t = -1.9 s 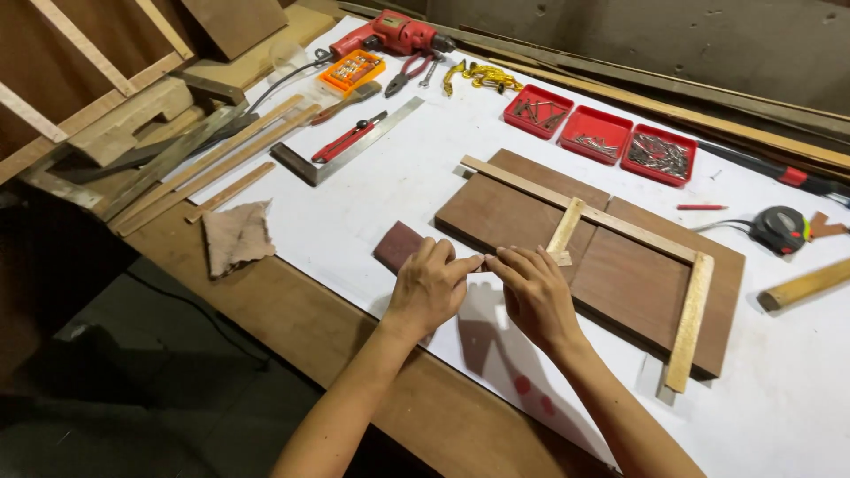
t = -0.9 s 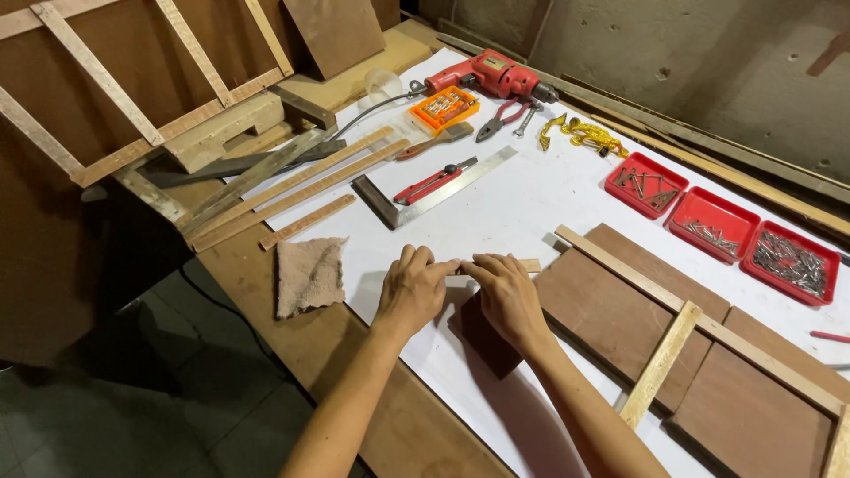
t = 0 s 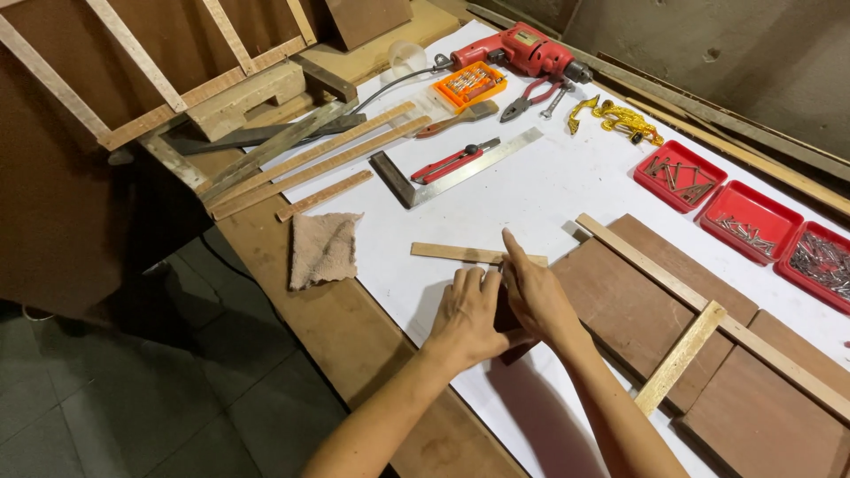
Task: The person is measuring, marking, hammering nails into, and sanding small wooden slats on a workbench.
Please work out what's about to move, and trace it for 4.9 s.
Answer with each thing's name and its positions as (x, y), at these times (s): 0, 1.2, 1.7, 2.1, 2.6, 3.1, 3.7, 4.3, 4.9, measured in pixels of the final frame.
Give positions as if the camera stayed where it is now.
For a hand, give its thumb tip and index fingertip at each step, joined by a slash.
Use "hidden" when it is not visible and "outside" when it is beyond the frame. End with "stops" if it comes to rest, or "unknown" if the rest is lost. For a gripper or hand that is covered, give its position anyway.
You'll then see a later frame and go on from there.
short wooden slat: (478, 255) (460, 243) (464, 248) (467, 247) (463, 244) (467, 248) (464, 246) stops
folded maroon sandpaper: (510, 323) (470, 251) (433, 236) (439, 243) (469, 249) (443, 238) (418, 235) (413, 232) (410, 232)
left hand: (516, 339)/(494, 277) (475, 273)/(477, 247) (450, 250)/(444, 224) (446, 256)/(444, 235) (478, 263)/(474, 243) (459, 255)/(456, 231) (435, 251)/(428, 222) (429, 249)/(422, 225) (416, 254)/(419, 221)
right hand: (507, 268)/(509, 229) (489, 283)/(485, 256) (496, 277)/(492, 250) (493, 276)/(494, 251) (492, 282)/(492, 249) (491, 273)/(493, 250) (496, 274)/(491, 249) stops

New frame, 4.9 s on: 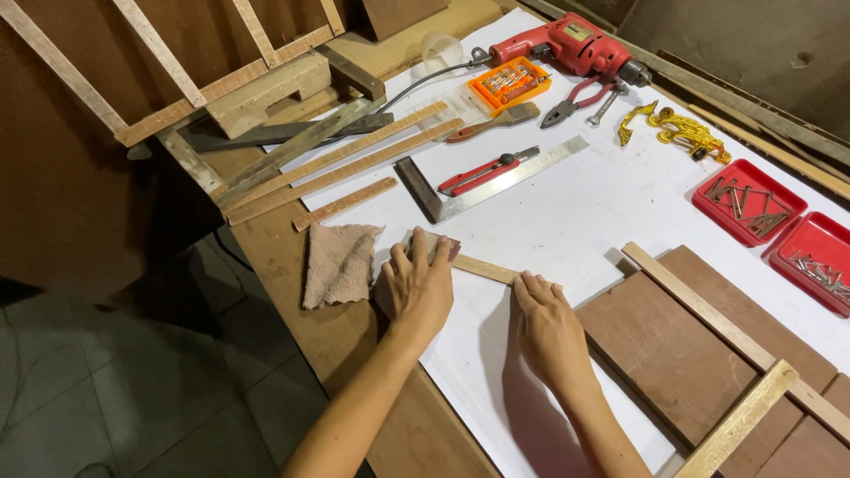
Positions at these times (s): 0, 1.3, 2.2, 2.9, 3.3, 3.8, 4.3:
folded maroon sandpaper: (433, 250) (437, 251) (482, 278) (473, 274) (435, 264) (430, 264) (461, 270)
left hand: (439, 274)/(444, 238) (446, 271)/(448, 242) (490, 298)/(490, 270) (478, 295)/(480, 267) (449, 280)/(445, 255) (435, 285)/(435, 253) (468, 290)/(468, 259)
right hand: (531, 305)/(522, 277) (532, 289)/(521, 283) (514, 318)/(510, 282) (511, 310)/(508, 279) stops

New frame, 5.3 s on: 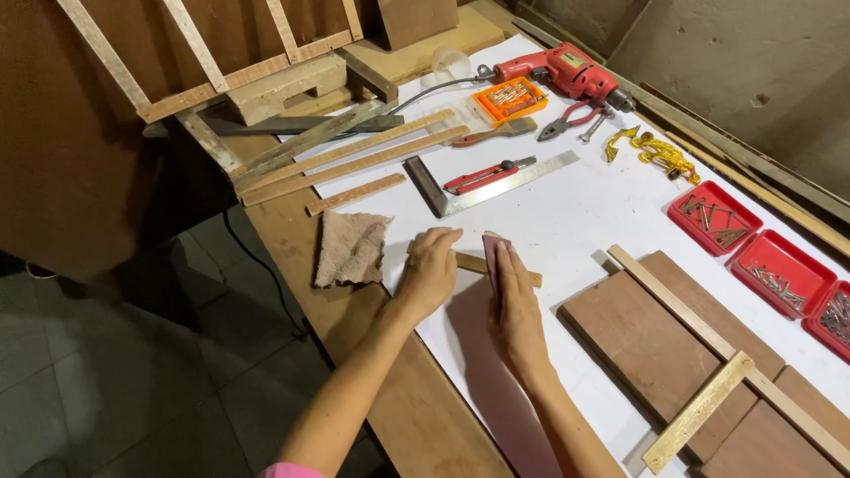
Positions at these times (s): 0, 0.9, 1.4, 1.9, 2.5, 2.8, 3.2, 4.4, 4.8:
folded maroon sandpaper: (494, 262) (485, 253) (468, 265) (515, 230) (495, 239) (497, 236) (498, 243) (477, 267) (528, 253)
left hand: (450, 252)/(457, 233) (441, 296)/(442, 290) (445, 295)/(443, 292) (445, 292)/(445, 294) (444, 292)/(444, 292) (446, 291)/(447, 284) (446, 294)/(444, 294) (445, 288)/(447, 283) (447, 287)/(448, 286)
right hand: (503, 296)/(502, 244) (494, 276)/(480, 247) (479, 299)/(459, 263) (512, 247)/(509, 223) (498, 261)/(491, 235) (501, 258)/(490, 229) (500, 267)/(489, 237) (478, 301)/(469, 264) (516, 275)/(519, 246)

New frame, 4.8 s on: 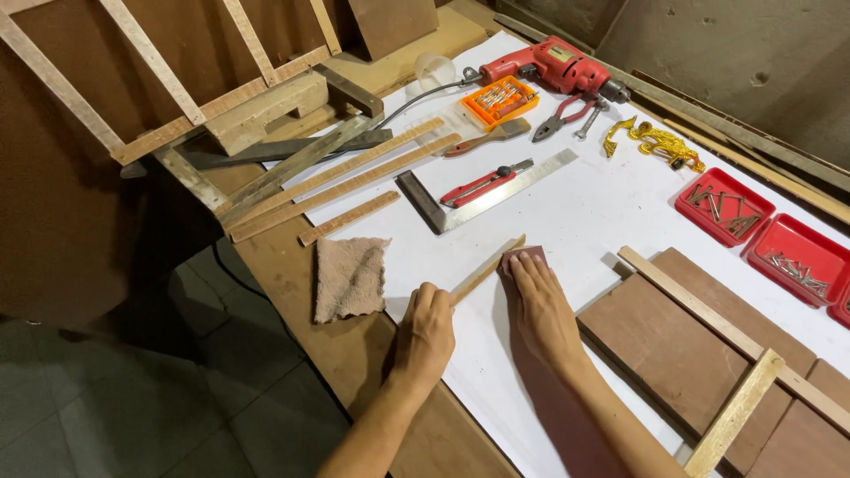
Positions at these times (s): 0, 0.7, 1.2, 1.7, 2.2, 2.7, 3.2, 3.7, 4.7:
folded maroon sandpaper: (525, 263) (526, 241) (489, 267) (469, 285) (522, 250) (499, 264) (467, 279) (523, 246) (466, 269)
left hand: (445, 306)/(446, 305) (445, 306)/(448, 304) (449, 308)/(446, 307) (444, 310)/(447, 305) (443, 310)/(446, 304) (442, 306)/(447, 307) (433, 288)/(440, 287) stops
right hand: (514, 287)/(515, 256) (533, 269)/(518, 232) (495, 301)/(478, 264) (481, 315)/(461, 280) (525, 269)/(513, 245) (499, 291)/(489, 261) (482, 313)/(458, 273) (523, 272)/(514, 235) (474, 307)/(455, 269)

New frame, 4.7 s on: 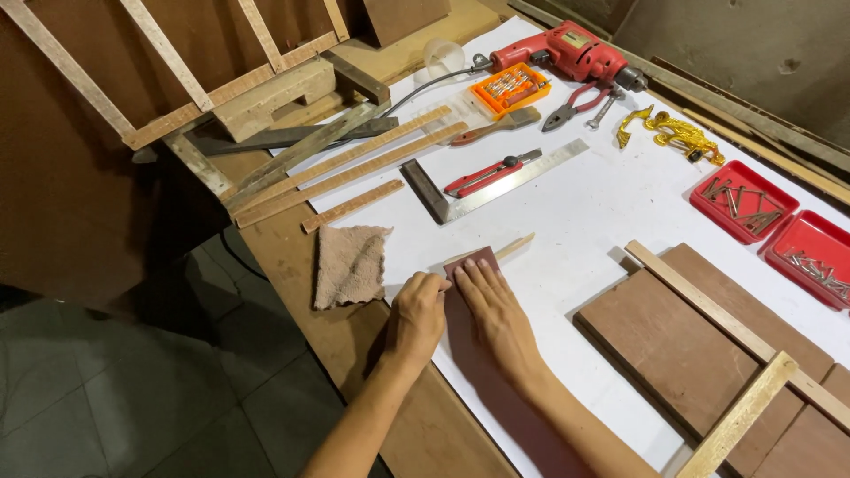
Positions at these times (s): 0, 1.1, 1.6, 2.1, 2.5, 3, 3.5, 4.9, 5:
short wooden slat: (478, 266) (478, 271) (486, 276) (483, 277) (505, 280) (467, 266) (474, 267) stops
folded maroon sandpaper: (471, 267) (530, 247) (490, 276) (511, 266) (478, 275) (479, 273) (468, 275) (463, 258) (439, 245)
left hand: (441, 289)/(445, 284) (439, 292)/(445, 289) (439, 286)/(448, 285) (468, 282)/(461, 281) (487, 273)/(470, 253) (499, 292)/(487, 259) (482, 298)/(479, 276) (470, 273)/(473, 259) (448, 258)/(451, 246)
right hand: (479, 306)/(460, 266) (530, 276)/(518, 238) (492, 306)/(480, 272) (515, 310)/(505, 256) (503, 329)/(492, 267) (503, 301)/(497, 282) (521, 314)/(507, 290) stops

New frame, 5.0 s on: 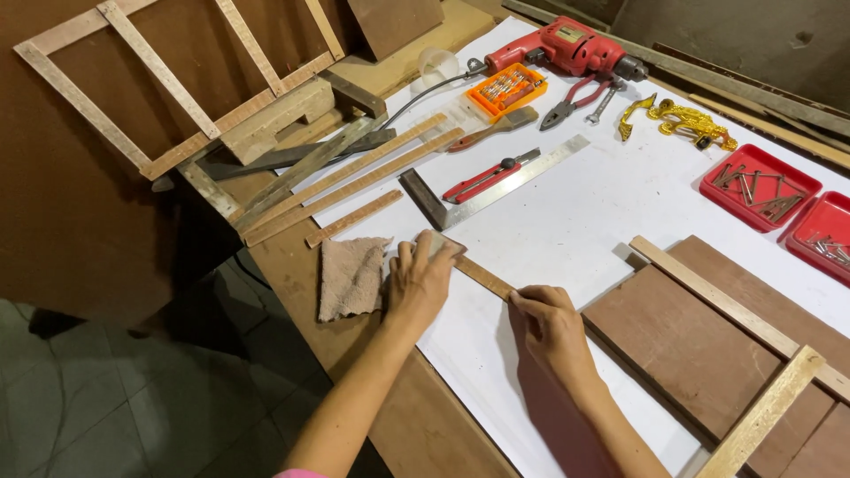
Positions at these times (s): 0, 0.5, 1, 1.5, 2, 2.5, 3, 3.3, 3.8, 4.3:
folded maroon sandpaper: (440, 252) (485, 275) (446, 254) (443, 256) (452, 267) (493, 288) (458, 271) (457, 274) (492, 290) (463, 274)
left hand: (449, 264)/(452, 252) (487, 293)/(498, 276) (460, 266)/(464, 252) (457, 276)/(458, 252) (467, 289)/(468, 261) (506, 307)/(504, 283) (471, 285)/(473, 267) (466, 291)/(467, 269) (498, 311)/(501, 286) (475, 287)/(475, 278)

